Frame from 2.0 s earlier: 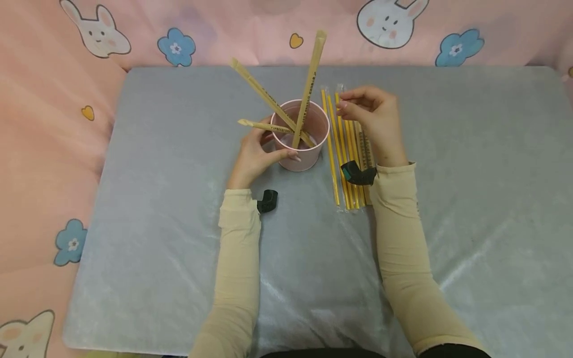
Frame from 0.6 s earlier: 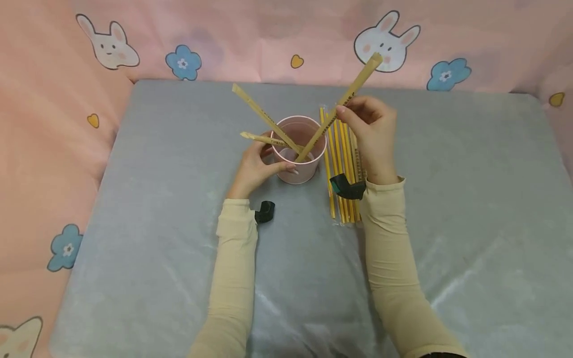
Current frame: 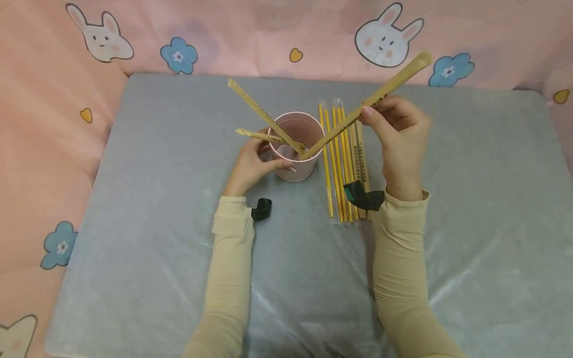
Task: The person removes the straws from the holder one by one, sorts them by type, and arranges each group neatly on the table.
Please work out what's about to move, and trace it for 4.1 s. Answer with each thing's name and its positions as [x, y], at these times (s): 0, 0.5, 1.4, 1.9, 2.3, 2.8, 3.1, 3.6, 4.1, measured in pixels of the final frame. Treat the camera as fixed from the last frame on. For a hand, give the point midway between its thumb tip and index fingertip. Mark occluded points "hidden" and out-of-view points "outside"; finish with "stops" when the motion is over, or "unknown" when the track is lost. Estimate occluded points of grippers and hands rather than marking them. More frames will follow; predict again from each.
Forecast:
brown paper-wrapped straw: [366, 105] [400, 103] [437, 101] [439, 100] [437, 100] [436, 99] [441, 99] [447, 99] [453, 98]
right hand: [370, 110] [406, 104] [444, 104] [446, 103] [445, 102] [444, 104] [447, 102] [453, 102] [459, 102]

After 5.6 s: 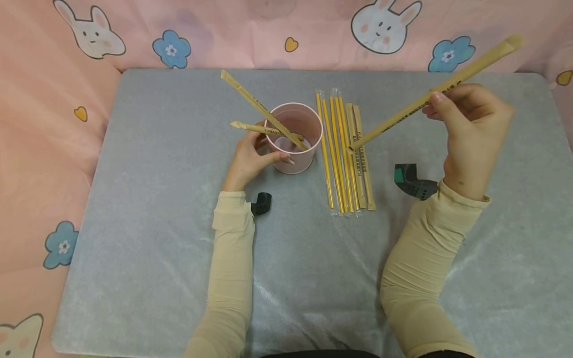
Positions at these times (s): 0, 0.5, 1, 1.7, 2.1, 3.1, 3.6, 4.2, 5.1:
brown paper-wrapped straw: [432, 95] [434, 95] [436, 94] [449, 93] [445, 100] [404, 125] [397, 129] [386, 136] [386, 131]
right hand: [442, 95] [442, 95] [444, 95] [456, 92] [453, 94] [409, 113] [403, 117] [391, 122] [392, 115]

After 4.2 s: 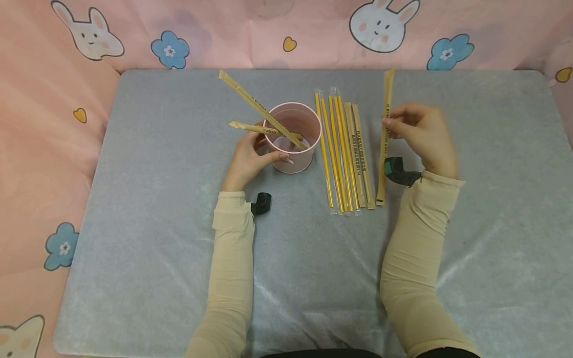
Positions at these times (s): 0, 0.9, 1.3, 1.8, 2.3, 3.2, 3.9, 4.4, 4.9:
brown paper-wrapped straw: [385, 135] [385, 130] [397, 114] [380, 140] [372, 149] [368, 155] stops
right hand: [389, 121] [391, 114] [407, 102] [385, 123] [378, 131] [373, 136] stops

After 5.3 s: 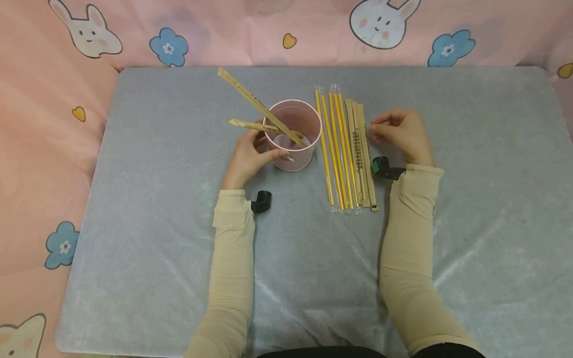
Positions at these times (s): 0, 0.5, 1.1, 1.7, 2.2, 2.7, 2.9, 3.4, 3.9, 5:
brown paper-wrapped straw: [261, 107] [261, 107] [261, 107] [261, 107] [262, 114] [262, 116] [262, 117] [263, 112] [265, 112] [311, 85]
right hand: [377, 127] [367, 116] [312, 121] [276, 112] [277, 120] [276, 125] [276, 125] [279, 124] [279, 122] [314, 102]

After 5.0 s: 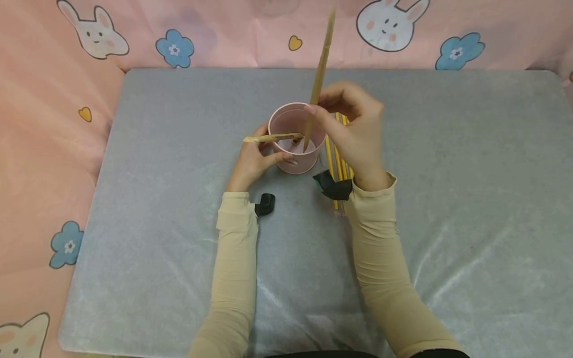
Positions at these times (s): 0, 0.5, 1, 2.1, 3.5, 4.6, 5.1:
brown paper-wrapped straw: [318, 87] [399, 73] [423, 69] [429, 87] [400, 132] [387, 148] [384, 150]
right hand: [321, 105] [385, 83] [408, 78] [418, 98] [401, 134] [387, 146] [385, 147]

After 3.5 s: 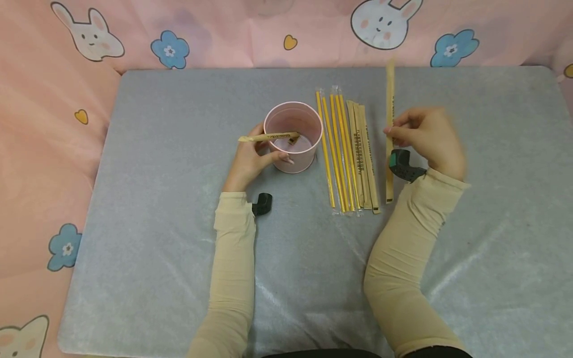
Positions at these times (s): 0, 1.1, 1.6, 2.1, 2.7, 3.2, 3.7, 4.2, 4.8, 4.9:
brown paper-wrapped straw: [390, 130] [379, 146] [377, 148] stops
right hand: [395, 132] [383, 144] [381, 145] unknown

